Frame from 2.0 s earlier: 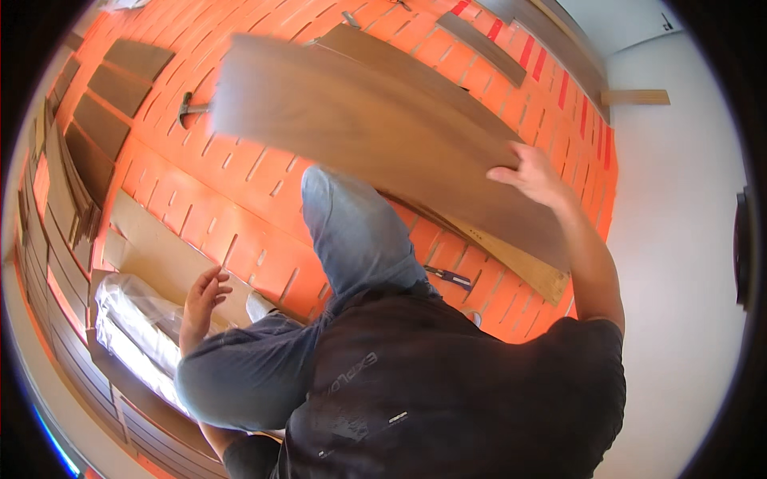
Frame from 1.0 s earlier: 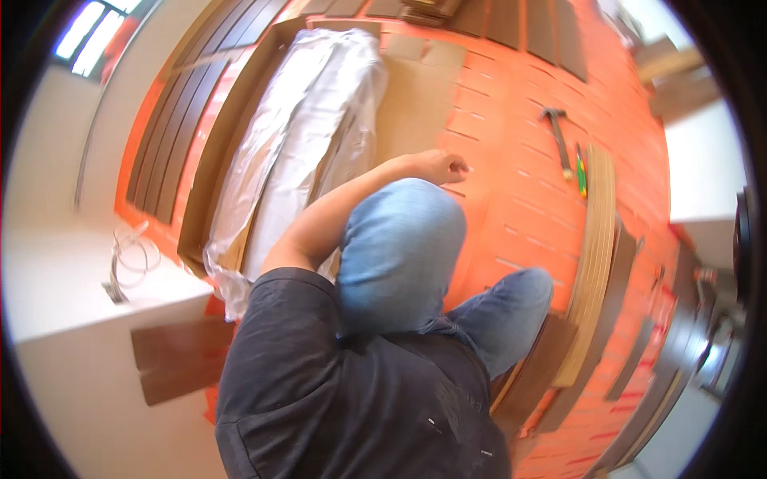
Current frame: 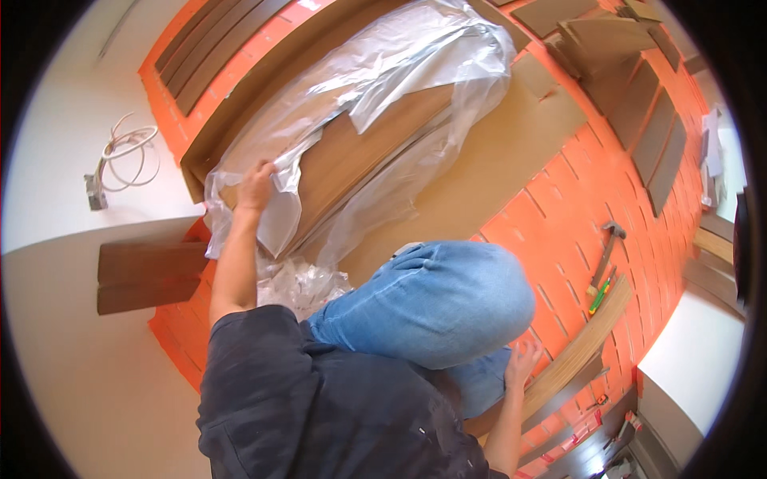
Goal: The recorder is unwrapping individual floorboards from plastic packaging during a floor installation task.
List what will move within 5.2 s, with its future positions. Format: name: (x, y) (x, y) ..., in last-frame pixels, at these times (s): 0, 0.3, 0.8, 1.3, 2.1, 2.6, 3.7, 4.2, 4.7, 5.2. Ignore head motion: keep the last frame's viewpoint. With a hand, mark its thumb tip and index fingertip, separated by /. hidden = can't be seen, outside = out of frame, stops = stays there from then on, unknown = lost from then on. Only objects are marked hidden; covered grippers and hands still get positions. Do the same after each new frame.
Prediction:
brown floorboard with tan printed underside: (306, 150) (306, 150) (332, 139) (339, 142) (361, 145) (340, 137) (547, 292) (553, 332) (548, 306) (536, 337)
large translucent white plastic wrapping: (360, 120) (336, 139) (368, 128) (530, 155) stops
left hand: (268, 173)/(274, 171) (211, 194)/(215, 188) (250, 189)/(236, 193) (262, 209)/(259, 213) (336, 241)/(313, 199) (271, 251)/(261, 247) (393, 206)/(371, 181) (537, 317)/(565, 305) (540, 247)/(546, 253) (541, 221)/(549, 229)
right hand: (517, 344)/(526, 340) (518, 337)/(525, 335) (527, 355)/(531, 352) (524, 346)/(529, 344) (519, 350)/(523, 348) (518, 348)/(523, 345) (591, 334)/(589, 301) (524, 396)/(529, 378) (517, 379)/(520, 368) (493, 425)/(500, 424)

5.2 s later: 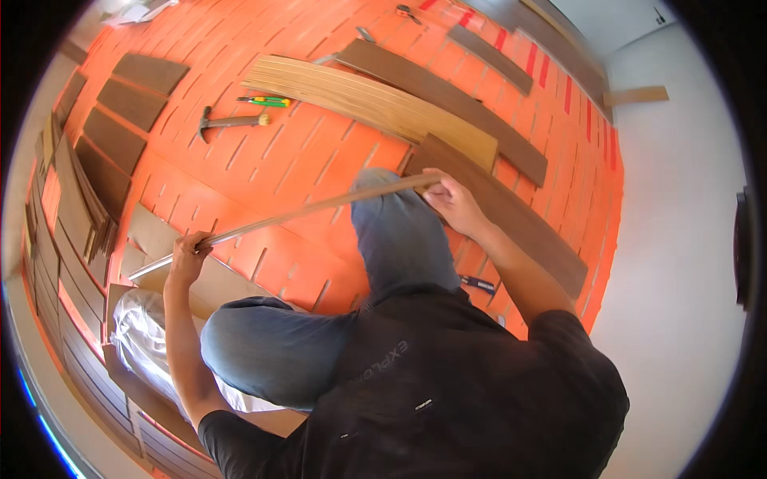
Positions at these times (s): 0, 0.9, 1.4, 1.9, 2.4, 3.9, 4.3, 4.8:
brown floorboard with tan printed underside: (294, 213) (300, 209) (299, 209) (300, 207) (305, 203) (294, 209) (289, 212) (286, 212)
left hand: (209, 249)/(211, 237) (241, 233)/(235, 226) (242, 234)/(235, 227) (242, 233)/(235, 226) stops
right hand: (431, 189)/(431, 176) (441, 178)/(435, 174) (438, 171)/(436, 172) (436, 168)/(441, 173) (433, 166)/(437, 169) (436, 173)/(440, 170) (439, 168)/(443, 166) (439, 172)/(443, 162)

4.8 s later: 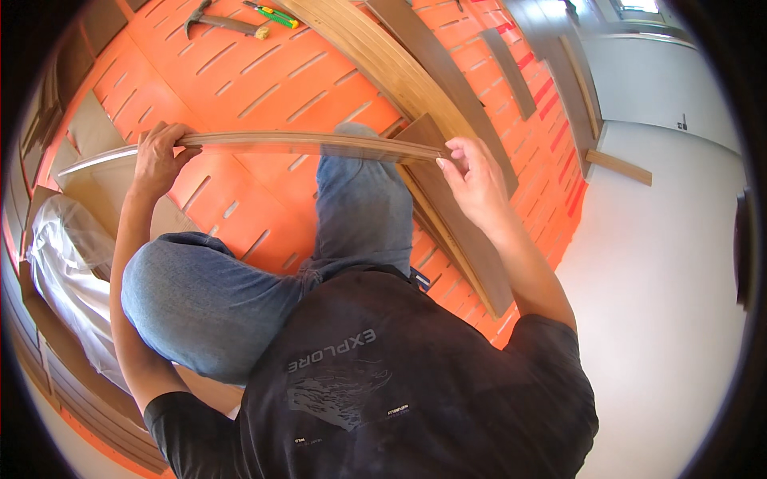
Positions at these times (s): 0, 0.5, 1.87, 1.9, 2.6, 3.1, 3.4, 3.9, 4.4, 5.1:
brown floorboard with tan printed underside: (258, 141) (259, 139) (258, 136) (259, 136) (254, 137) (245, 138) (248, 138) (251, 129) (222, 134) (180, 120)
clear protective film: hidden hidden (437, 150) (440, 149) (432, 147) (431, 151) (419, 155) (424, 142) (433, 126) (330, 79)
left hand: (195, 150)/(190, 134) (196, 143)/(190, 130) (198, 139)/(190, 131) (199, 139)/(191, 130) (208, 137)/(190, 130) (209, 138)/(188, 134) (208, 141)/(185, 137) (205, 131)/(184, 124) (230, 112)/(209, 106) (189, 88)/(173, 98)
right hand: (445, 160)/(452, 152) (432, 163)/(439, 162) (441, 160)/(448, 157) (441, 164)/(449, 160) (437, 152)/(450, 153) (431, 170)/(442, 171) (417, 174)/(428, 177) (433, 163)/(466, 167) (431, 129)/(450, 135) (328, 77)/(342, 81)

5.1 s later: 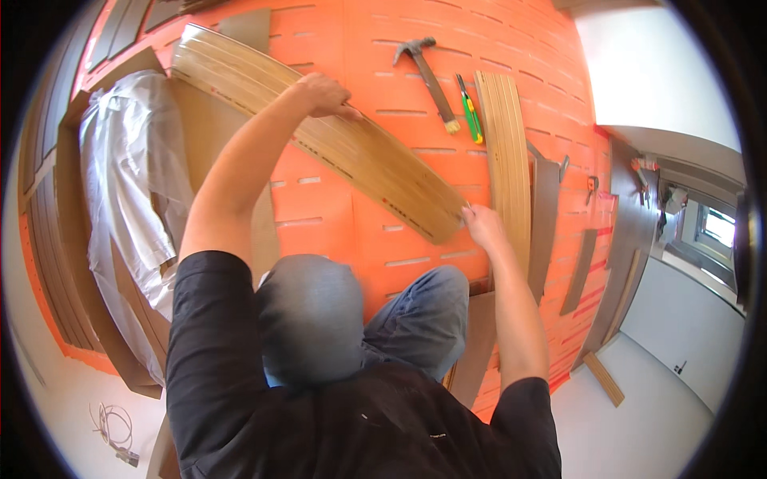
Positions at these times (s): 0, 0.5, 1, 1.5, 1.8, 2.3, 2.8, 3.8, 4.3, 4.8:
brown floorboard with tan printed underside: (326, 134) (318, 136) (332, 161) (348, 171) (346, 172) hidden hidden (340, 162) (314, 153) (311, 144)
clear protective film: (464, 210) (440, 215) (417, 237) (416, 237) (420, 237) (423, 231) (419, 228) (415, 229) (386, 249) (406, 250)
left hand: (358, 118)/(334, 106) (374, 199)/(380, 159) (369, 211)/(379, 173) (376, 211)/(387, 175) (371, 206)/(381, 169) unknown
right hand: (465, 209)/(470, 217) (440, 215)/(448, 224) (414, 256)/(423, 263) (413, 260)/(424, 270) (427, 225)/(438, 234) (428, 226)/(432, 233) (416, 229)/(421, 238) (428, 228)/(431, 230) (387, 243)/(388, 240) (416, 243)/(413, 248)

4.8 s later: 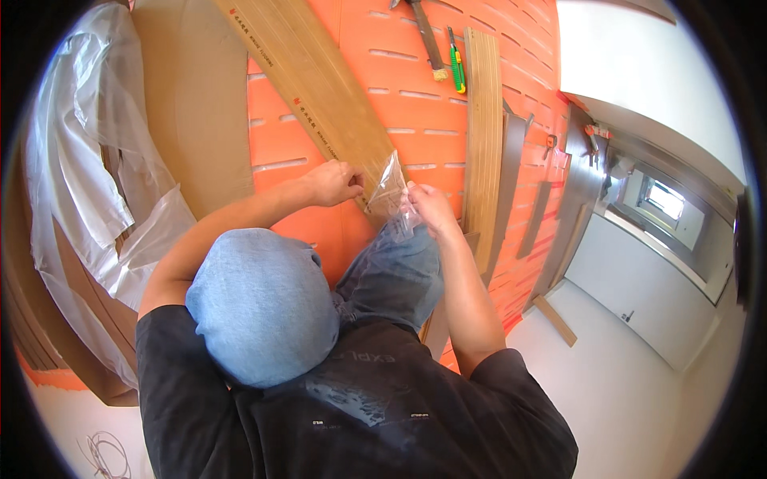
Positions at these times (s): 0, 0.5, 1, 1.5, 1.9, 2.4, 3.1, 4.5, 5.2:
brown floorboard with tan printed underside: (309, 78) (305, 74) (303, 84) (303, 86) (303, 86) (247, 56) (247, 56) (286, 76) (310, 90)
clear protective film: (393, 194) (394, 202) (379, 198) (343, 181) (315, 168) (333, 133) (347, 129) (326, 162) (238, 141)
left hand: (357, 190)/(357, 187) (299, 53)/(303, 34) (305, 61)/(297, 28) (303, 50)/(301, 25) (300, 50)/(301, 24) (338, 163)/(355, 124) (297, 153)/(317, 127) (257, 36)/(250, 11) (246, 31)/(249, 9)
right hand: (405, 187)/(400, 192) (379, 175)/(397, 193) (367, 181)/(375, 194) (337, 181)/(353, 205) (314, 201)/(330, 221) (356, 169)/(364, 176) (341, 100)/(347, 108) (313, 125)/(324, 137) (224, 127)/(241, 141)

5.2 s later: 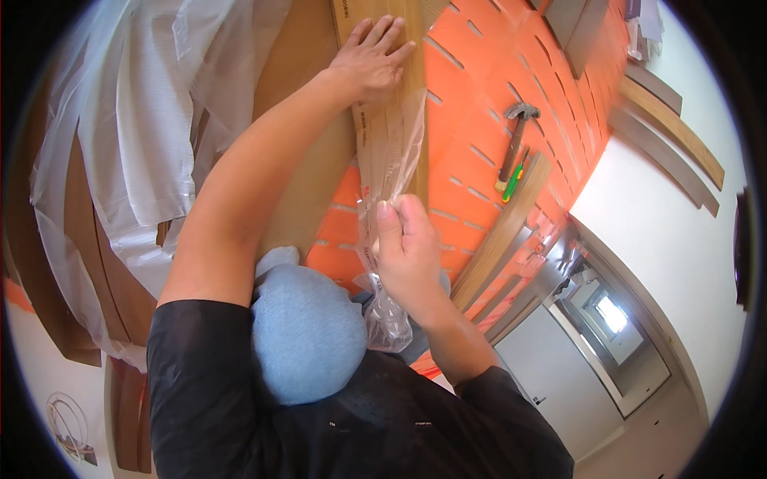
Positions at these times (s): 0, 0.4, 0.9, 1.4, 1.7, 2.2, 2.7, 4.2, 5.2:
brown floorboard with tan printed underside: (391, 132) (384, 118) stops
clear protective film: (387, 228) (384, 209) (415, 110) (399, 148) (392, 122) (381, 144) (381, 103) outside (457, 156)
left hand: (397, 64)/(410, 39) (394, 56)/(401, 38) (382, 99)/(397, 87) (294, 44)/(313, 12) (287, 18)/outside (286, 40)/(294, 14) (293, 57)/(300, 33) (282, 42)/(289, 16) (299, 22)/outside
right hand: (380, 205)/(385, 224) (390, 190)/(387, 189) (529, 143)/(518, 136) (394, 115)/(387, 137) (363, 74)/(381, 104) (366, 101)/(373, 126) (367, 63)/(377, 94) (148, 74)/(164, 79) (444, 240)/(438, 213)

